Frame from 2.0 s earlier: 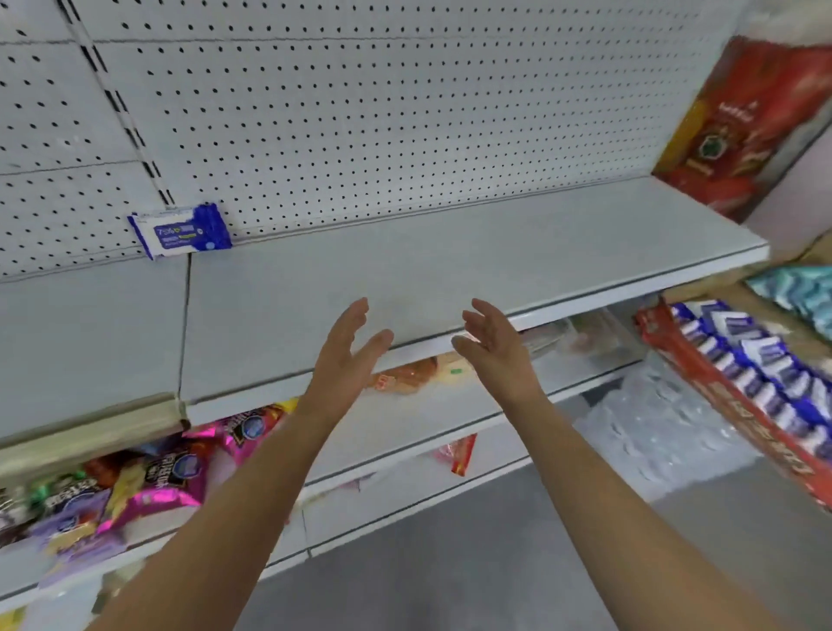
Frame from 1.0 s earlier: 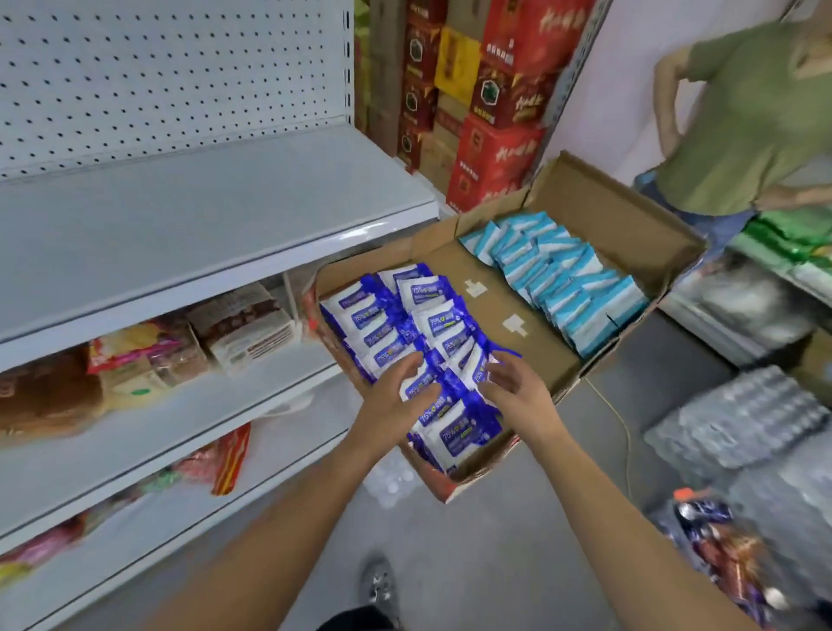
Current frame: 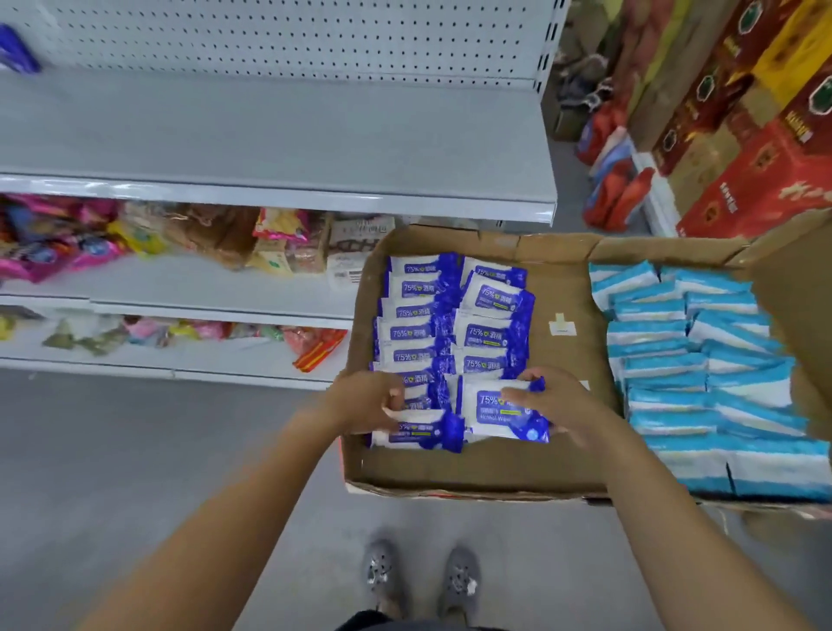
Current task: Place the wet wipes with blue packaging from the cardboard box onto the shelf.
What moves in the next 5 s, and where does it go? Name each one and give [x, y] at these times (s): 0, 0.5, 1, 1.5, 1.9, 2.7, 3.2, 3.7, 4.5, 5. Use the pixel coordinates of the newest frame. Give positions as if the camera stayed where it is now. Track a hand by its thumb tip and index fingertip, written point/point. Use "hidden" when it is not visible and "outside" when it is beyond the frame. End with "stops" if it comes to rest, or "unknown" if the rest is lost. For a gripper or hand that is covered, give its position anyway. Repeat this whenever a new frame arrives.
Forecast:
blue and white wet wipes pack: [419, 429] [243, 298] outside outside outside outside outside stops
blue and white wet wipes pack: [504, 409] [359, 269] [94, 203] [5, 102] outside outside outside outside hidden hidden
left hand: [402, 426]/[400, 406] [208, 290]/[211, 285] outside outside outside outside outside outside outside outside
right hand: [499, 393]/[512, 387] [364, 267]/[373, 253] [96, 199]/[107, 186] [9, 100]/[14, 88] outside/[2, 60] outside outside/[8, 32] outside/[8, 30] outside [15, 169]/[51, 138]

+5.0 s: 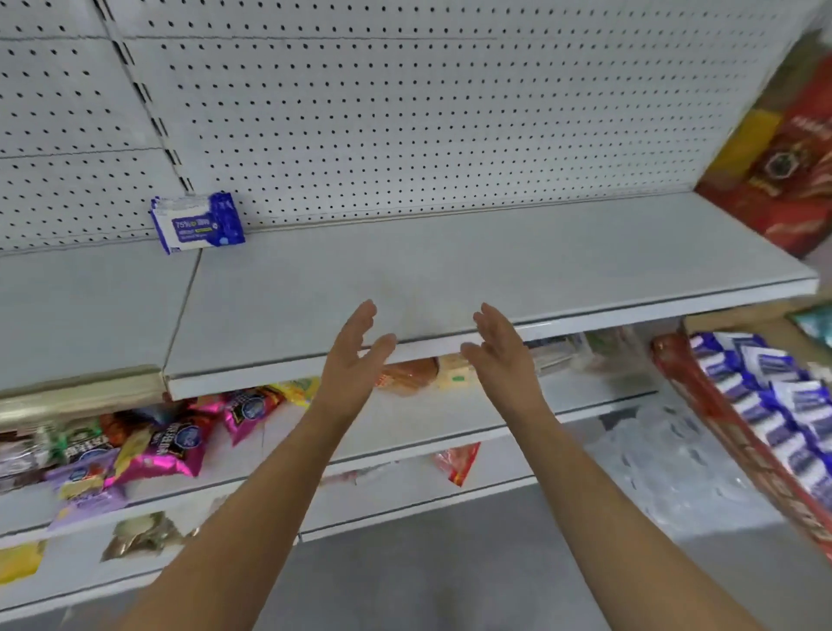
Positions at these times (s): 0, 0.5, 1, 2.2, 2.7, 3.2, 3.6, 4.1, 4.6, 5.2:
blue and white wet wipes pack: hidden hidden outside [829, 435] [612, 466] [367, 401] [217, 319] [127, 261] [176, 238] [200, 235]
blue and white wet wipes pack: hidden hidden outside outside [697, 384] [445, 324] [297, 266] [186, 227] [193, 215] [194, 215]
left hand: [396, 335]/[377, 301] [782, 444]/[746, 397] outside outside/[818, 430] [613, 470]/[595, 466] [348, 404]/[335, 405] [189, 312]/[185, 313] [96, 251]/[95, 247] [156, 233]/[145, 222] [184, 228]/[158, 207]
right hand: [464, 349]/[480, 308] outside outside outside [720, 386]/[688, 362] [457, 324]/[446, 307] [307, 264]/[306, 248] [196, 231]/[197, 215] [210, 224]/[224, 201] [214, 242]/[217, 195]

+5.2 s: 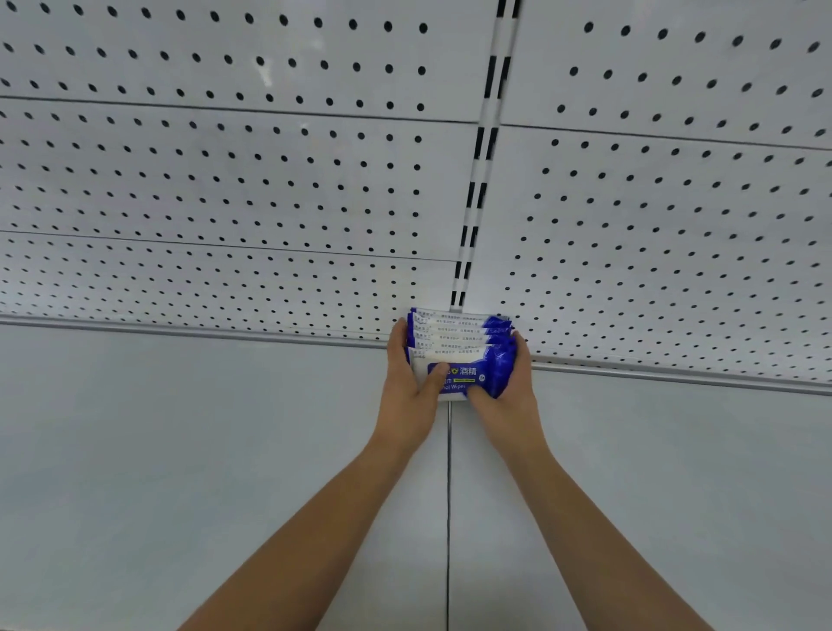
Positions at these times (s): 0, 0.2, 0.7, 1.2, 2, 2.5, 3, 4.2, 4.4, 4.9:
left hand: [443, 366]/[409, 324] [448, 370]/[429, 326] [441, 370]/[416, 331] [458, 426]/[420, 369] outside unknown
right hand: [476, 391]/[501, 331] [468, 385]/[492, 331] [465, 380]/[497, 335] [520, 433]/[553, 368] outside unknown

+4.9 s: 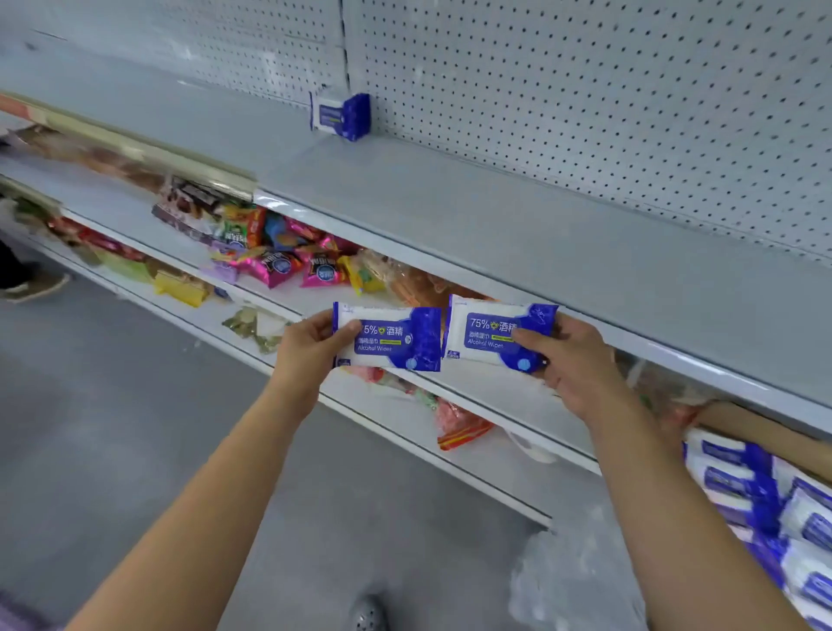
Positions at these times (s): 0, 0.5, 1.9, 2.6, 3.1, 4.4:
blue and white wet wipes pack: [387, 337] [275, 215] [313, 115] [332, 123] stops
blue and white wet wipes pack: [501, 334] [369, 195] [333, 112] [336, 113] [333, 107] hidden
left hand: [356, 325]/[357, 317] [247, 203]/[247, 198] [303, 111]/[298, 93] [321, 121]/[321, 93] [318, 110]/[316, 93] [412, 282]/[440, 247]
right hand: [512, 333]/[516, 318] [372, 189]/[381, 179] [338, 114]/[362, 101] [331, 121]/[356, 93] [325, 115]/[359, 93] [442, 317]/[514, 318]

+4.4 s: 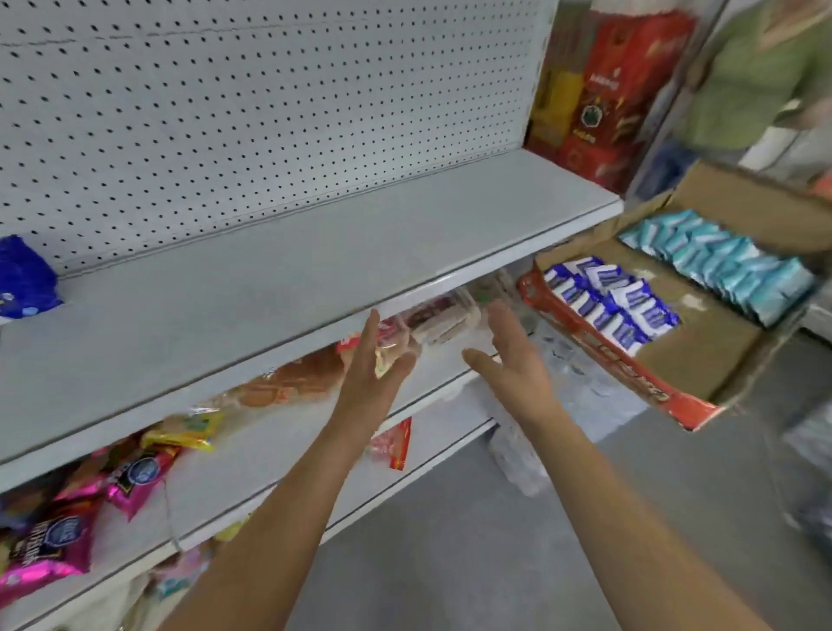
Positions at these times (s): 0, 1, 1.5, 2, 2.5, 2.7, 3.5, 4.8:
blue and white wet wipes pack: hidden [653, 316] [637, 336] [642, 282] [508, 375] [439, 404] [28, 388] outside
blue and white wet wipes pack: [654, 319] [712, 286] [690, 297] [709, 235] [589, 290] [516, 310] [110, 286] outside
left hand: [422, 345]/[380, 304] [668, 314]/[641, 293] [637, 342]/[612, 329] [634, 279]/[619, 282] [493, 382]/[482, 383] [417, 414]/[406, 414] outside outside
right hand: [462, 347]/[493, 301] [691, 311]/[685, 291] [675, 320]/[674, 310] [678, 250]/[669, 245] [564, 296]/[552, 285] [500, 310]/[484, 299] [134, 295]/[126, 282] [10, 309]/[15, 253]

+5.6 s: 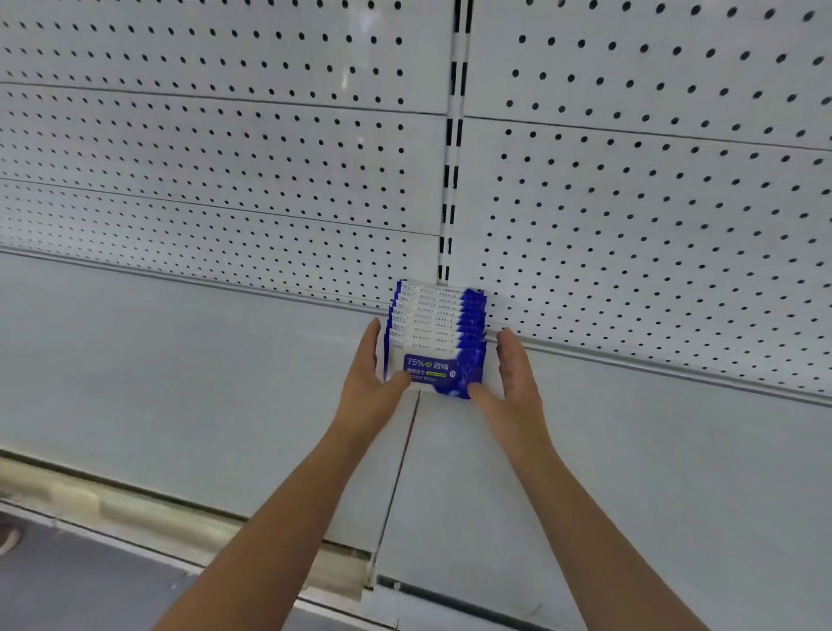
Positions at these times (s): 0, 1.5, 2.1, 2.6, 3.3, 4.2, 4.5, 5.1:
blue and white wet wipes pack: outside outside outside outside outside outside outside [417, 443]
blue and white wet wipes pack: outside outside outside outside outside outside [701, 570] [479, 398]

